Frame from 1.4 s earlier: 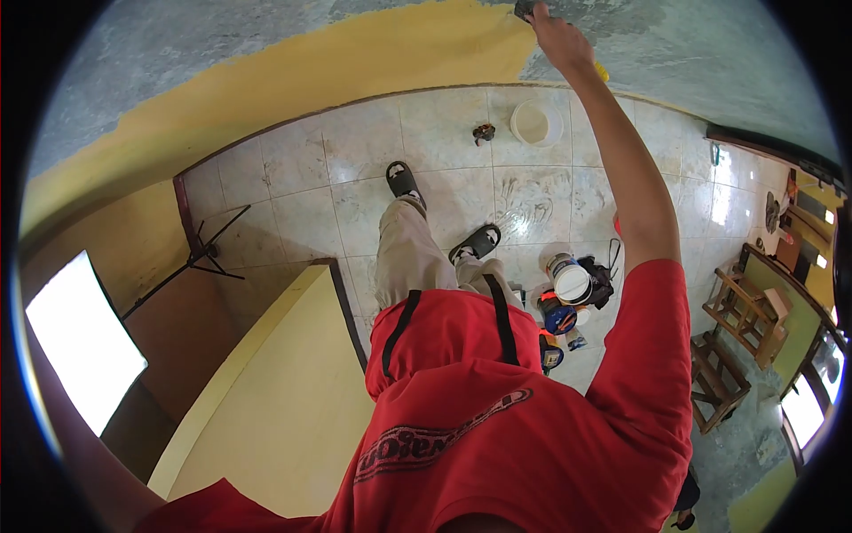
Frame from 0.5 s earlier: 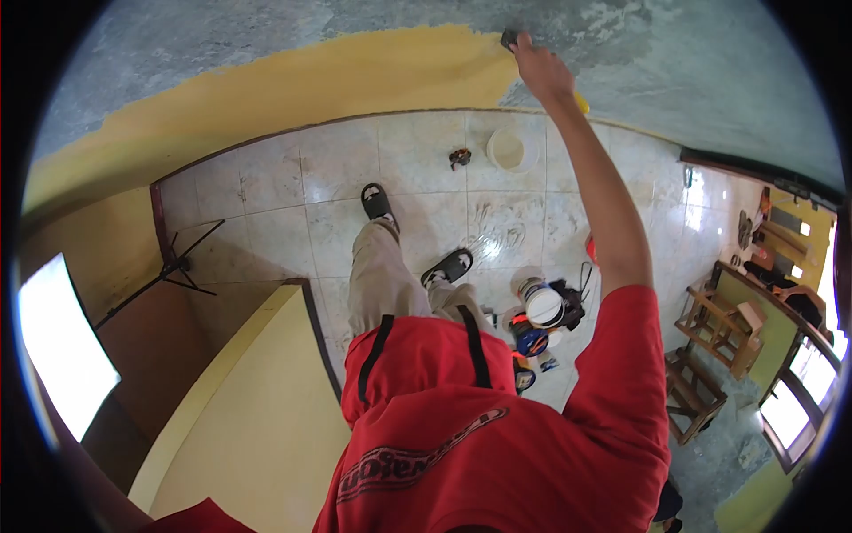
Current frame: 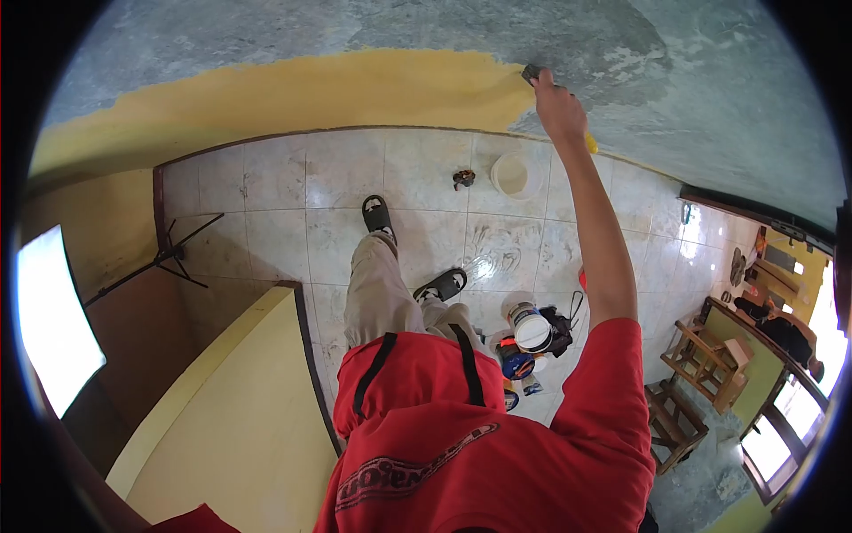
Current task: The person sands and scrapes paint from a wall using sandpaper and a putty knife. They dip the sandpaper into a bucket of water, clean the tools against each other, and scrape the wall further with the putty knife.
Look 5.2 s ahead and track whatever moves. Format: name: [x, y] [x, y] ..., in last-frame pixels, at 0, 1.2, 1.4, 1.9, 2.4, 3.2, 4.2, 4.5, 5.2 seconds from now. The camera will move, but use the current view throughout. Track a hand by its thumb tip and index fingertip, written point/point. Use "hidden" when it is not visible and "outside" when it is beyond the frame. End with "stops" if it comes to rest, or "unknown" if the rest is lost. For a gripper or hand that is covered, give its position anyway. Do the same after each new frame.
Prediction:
putty knife with yellow handle: [542, 83] [537, 83] [530, 86] [500, 85] [483, 182] [495, 124] [508, 246] [566, 195] [560, 100]
brown sandpaper piece: hidden hidden hidden hidden hidden hidden hidden [366, 45] [453, 267]
left hand: [251, 30]/outside [256, 29]/outside [259, 28]/outside [265, 25]/outside [265, 14]/outside [261, 8]/outside outside [386, 82]/[373, 49] [460, 269]/[452, 280]
right hand: [533, 82]/[545, 84] [526, 80]/[542, 83] [523, 78]/[536, 85] [492, 78]/[507, 86] [478, 167]/[475, 169] [488, 122]/[483, 120] [507, 231]/[499, 242] [562, 179]/[559, 186] [550, 93]/[563, 96]

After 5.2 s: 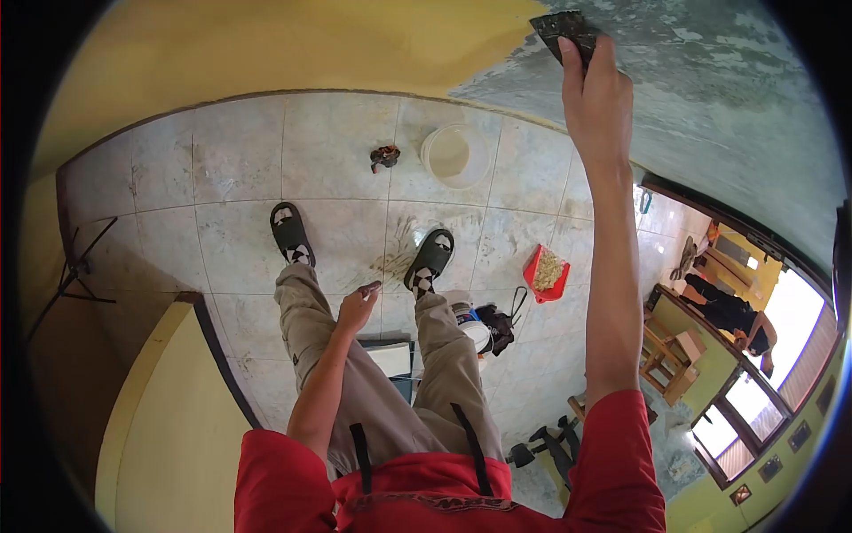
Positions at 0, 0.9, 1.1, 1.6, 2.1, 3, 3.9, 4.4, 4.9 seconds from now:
putty knife with yellow handle: [578, 60] [566, 51] [548, 60] [569, 68] [568, 54] [567, 47] [551, 49] [550, 39] [437, 150]
brown sandpaper piece: [369, 288] [370, 271] [366, 272] [509, 65] [523, 61] [527, 59] [494, 51] [503, 47] [389, 120]
left hand: [378, 292]/[368, 303] [375, 272]/[371, 281] [371, 272]/[371, 281] [512, 54]/[532, 50] [540, 42]/[550, 47] [533, 37]/[540, 42] [520, 31]/[519, 34] [518, 25]/[523, 23] [398, 102]/[426, 100]
right hand: [563, 43]/[582, 55] [545, 33]/[575, 47] [532, 50]/[559, 61] [560, 59]/[580, 72] [560, 47]/[580, 60] [553, 41]/[580, 54] [538, 36]/[560, 52] [533, 27]/[561, 47] [434, 140]/[441, 151]

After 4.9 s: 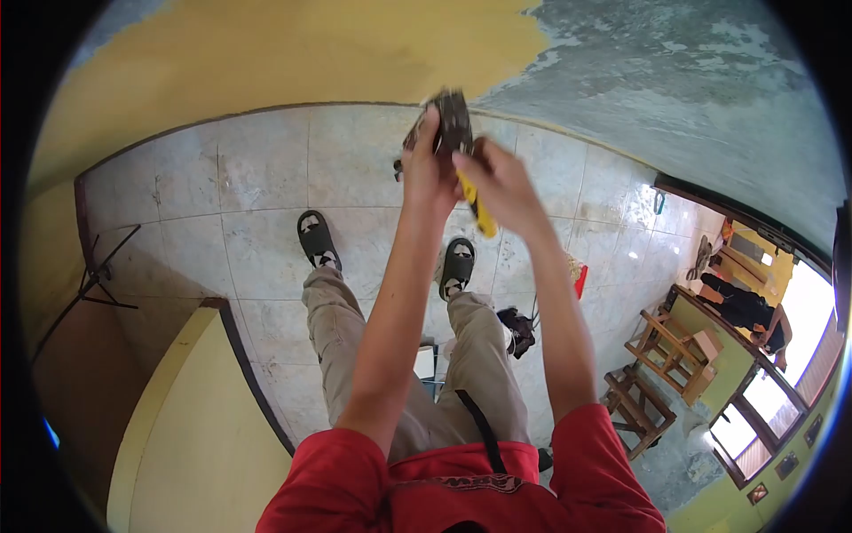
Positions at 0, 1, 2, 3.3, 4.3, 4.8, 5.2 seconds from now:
putty knife with yellow handle: [465, 157] [569, 69] [562, 42] [473, 123] [563, 66] [559, 60] [552, 65]
brown sandpaper piece: [421, 131] [506, 70] [501, 49] [400, 99] [523, 83] [526, 80] [498, 74]
left hand: [428, 115]/[452, 113] [495, 61]/[516, 55] [525, 26]/[521, 28] [429, 74]/[428, 79] [537, 64]/[537, 65] [540, 57]/[550, 61] [527, 56]/[523, 58]
right hand: [462, 148]/[468, 158] [560, 62]/[581, 69] [552, 37]/[574, 47] [470, 95]/[469, 110] [556, 66]/[578, 82] [550, 61]/[574, 69] [542, 57]/[562, 67]

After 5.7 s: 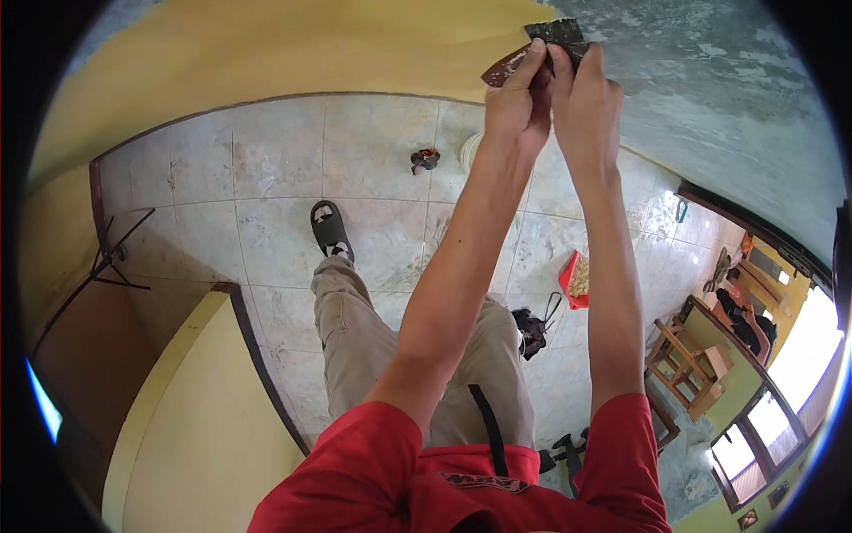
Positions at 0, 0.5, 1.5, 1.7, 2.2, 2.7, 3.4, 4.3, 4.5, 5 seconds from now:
putty knife with yellow handle: [567, 57] [571, 45] [559, 39] [547, 41] [457, 141] [454, 204] [598, 76] [466, 98] [471, 83] [583, 92]
brown sandpaper piece: [506, 67] [531, 69] [517, 64] [498, 59] [346, 215] [336, 290] [348, 293] [352, 289] stops
left hand: [537, 45]/[535, 47] [546, 46]/[556, 49] [529, 42]/[541, 45] [503, 38]/[524, 38] [347, 217]/[357, 206] [352, 305]/[337, 288] [361, 308]/[350, 286] [367, 304]/[355, 284] [366, 304]/[358, 283] [367, 308]/[359, 289]
right hand: [553, 46]/[579, 63] [559, 46]/[592, 60] [541, 39]/[578, 53] [528, 36]/[563, 48] [452, 131]/[450, 128] [447, 187]/[446, 199] [587, 73]/[610, 85] [460, 74]/[464, 81] [464, 71]/[461, 83] [567, 89]/[580, 100]

